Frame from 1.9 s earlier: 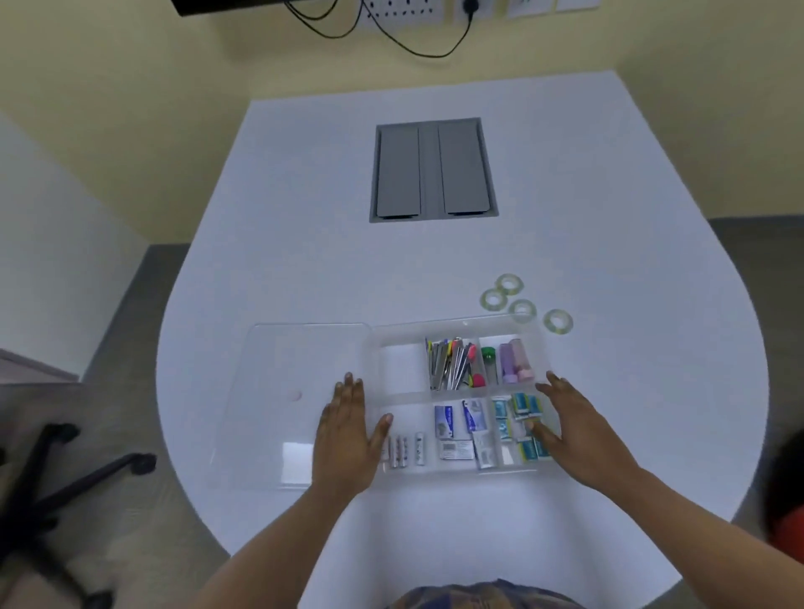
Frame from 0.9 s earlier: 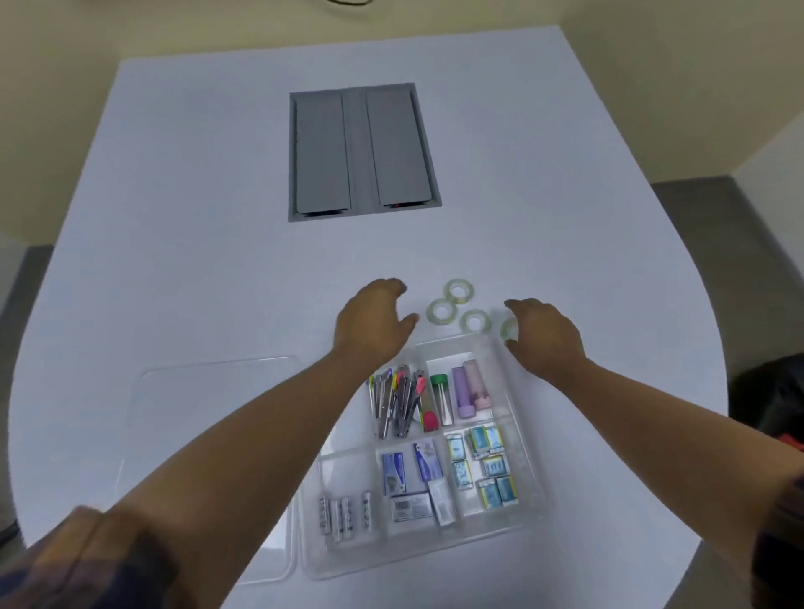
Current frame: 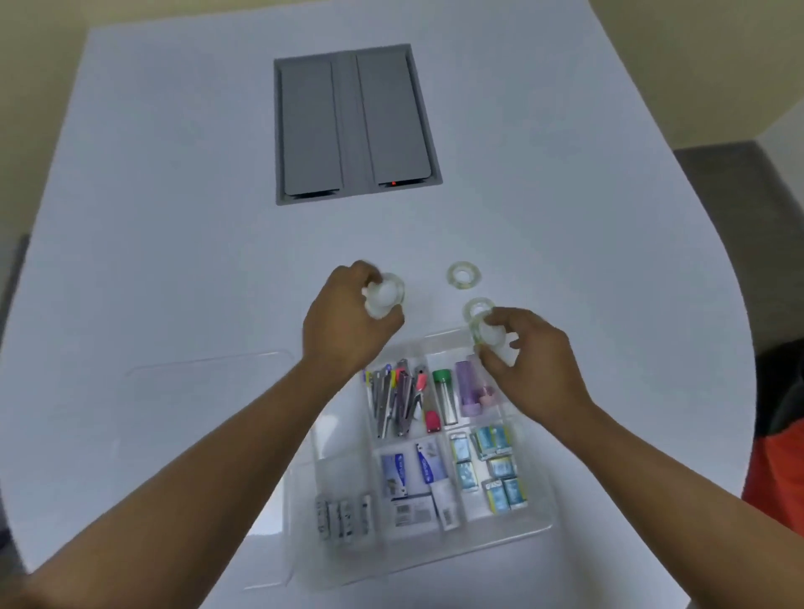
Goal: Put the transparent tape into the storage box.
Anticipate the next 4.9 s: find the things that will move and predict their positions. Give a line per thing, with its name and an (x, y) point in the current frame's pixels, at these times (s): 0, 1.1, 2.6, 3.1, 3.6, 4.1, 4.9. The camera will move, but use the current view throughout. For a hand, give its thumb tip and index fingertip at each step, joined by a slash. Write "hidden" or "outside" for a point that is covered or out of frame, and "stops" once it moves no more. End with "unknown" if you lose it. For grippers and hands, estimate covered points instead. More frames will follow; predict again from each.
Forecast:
transparent tape roll: (490, 330) (353, 426) (353, 426) (353, 426) (353, 426) hidden hidden
transparent tape roll: (386, 293) (328, 431) (328, 431) (328, 431) hidden hidden hidden
transparent tape roll: (464, 274) (464, 274) (428, 273) (324, 366) (317, 437) (314, 427) (299, 443)
transparent tape roll: (477, 309) (477, 309) (485, 302) (502, 325) (371, 442) (342, 418) (327, 414)
left hand: (402, 310)/(383, 287) (293, 390)/(288, 364) (428, 287)/(421, 275) (331, 390)/(326, 377) (314, 456)/(316, 436) (319, 439)/(318, 423) (271, 462)/(232, 430)
right hand: (482, 351)/(488, 323) (410, 348)/(405, 334) (497, 319)/(497, 309) (497, 342)/(515, 325) (383, 463)/(376, 445) (359, 428)/(355, 420) (357, 453)/(350, 439)

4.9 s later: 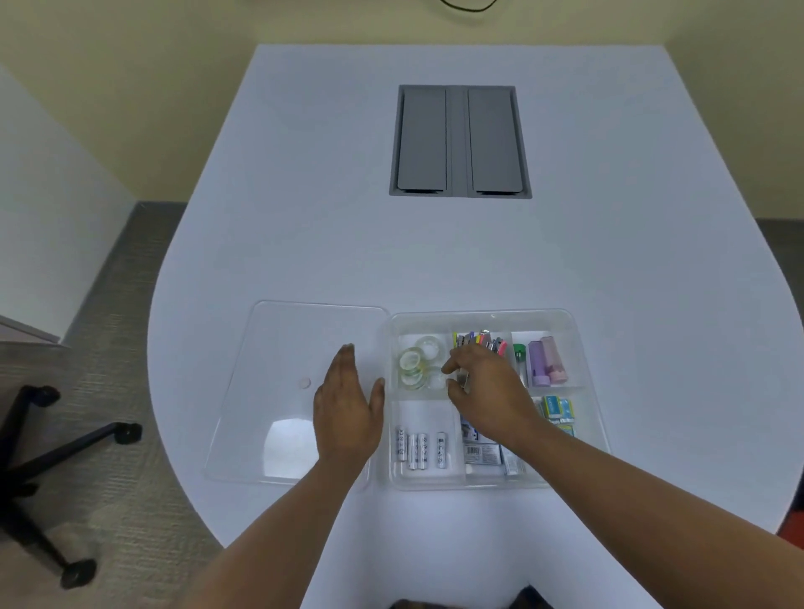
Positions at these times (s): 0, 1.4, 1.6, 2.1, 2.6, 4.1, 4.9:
left hand: (377, 379)/(348, 349) (384, 414)/(346, 363) stops
right hand: (451, 383)/(445, 372) (432, 366)/(419, 362) (428, 359)/(427, 353) (443, 352)/(430, 348) (439, 367)/(420, 369) (431, 373)/(425, 379) (449, 378)/(431, 356)

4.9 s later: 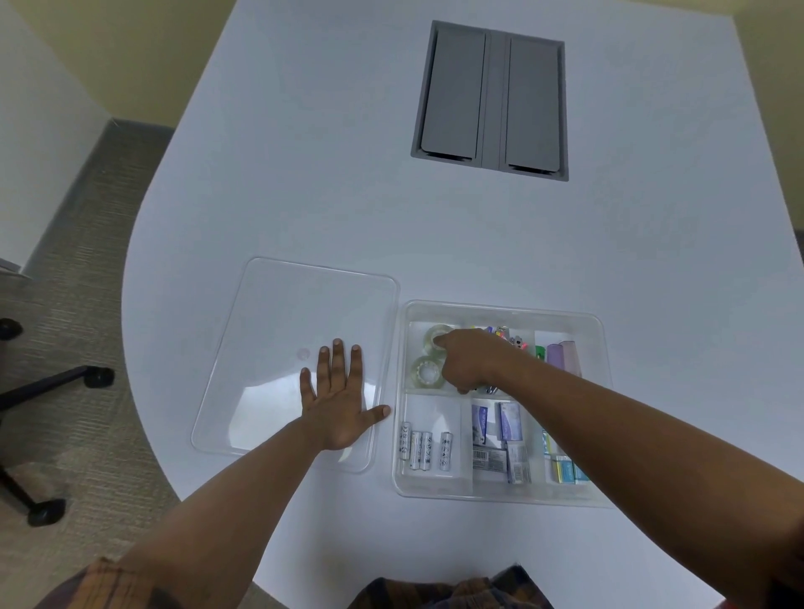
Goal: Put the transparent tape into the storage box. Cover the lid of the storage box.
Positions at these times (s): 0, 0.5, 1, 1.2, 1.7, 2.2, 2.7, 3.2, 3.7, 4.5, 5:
clear plastic box lid: (301, 358) (301, 358) (282, 349) (255, 359) (274, 356) (511, 340) (550, 405) (516, 390) (504, 396) (503, 403) (500, 402)
left hand: (390, 406)/(353, 345) (390, 409)/(351, 346) (299, 404)/(315, 343) (254, 404)/(277, 336) (133, 392)/(234, 334) (304, 334)/(252, 250) (415, 427)/(415, 402) (414, 405)/(400, 391) (400, 420)/(395, 406) (399, 410)/(395, 409) (406, 310)/(400, 338)
right hand: (464, 380)/(444, 351) (443, 380)/(434, 363) (452, 405)/(441, 392) (446, 406)/(437, 395) (457, 347)/(470, 275) (698, 445)/(696, 425) (683, 441)/(689, 406) (625, 403)/(628, 378) (617, 417)/(608, 397) (604, 417)/(608, 425) (604, 341)/(594, 360)

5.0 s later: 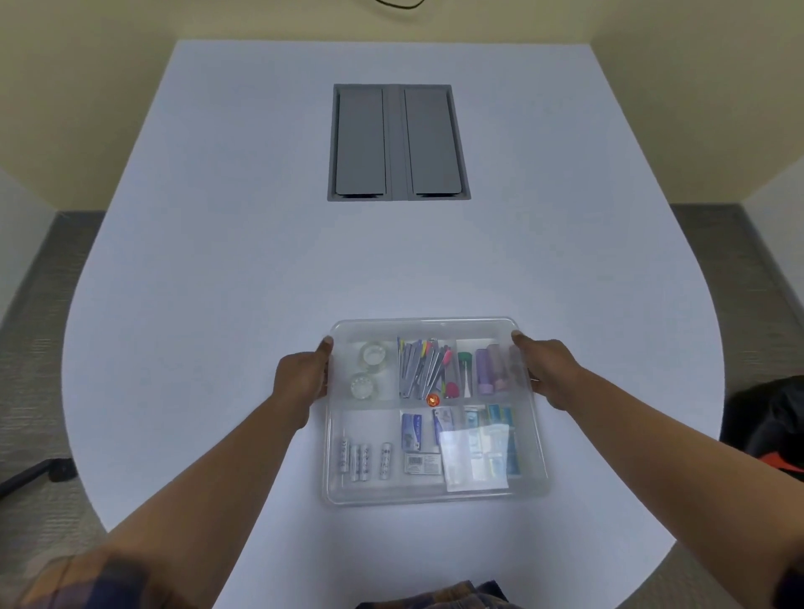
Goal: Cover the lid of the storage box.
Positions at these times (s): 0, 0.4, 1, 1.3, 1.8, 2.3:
left hand: (329, 337)/(329, 364) (338, 321)/(314, 354) (345, 400)/(346, 411) (341, 507)/(346, 475) (342, 507)/(348, 477) (366, 468)/(334, 422)
right hand: (512, 331)/(512, 351) (514, 319)/(518, 343) (517, 406)/(512, 415) (533, 490)/(525, 477) (531, 494)/(526, 477) (491, 464)/(509, 424)

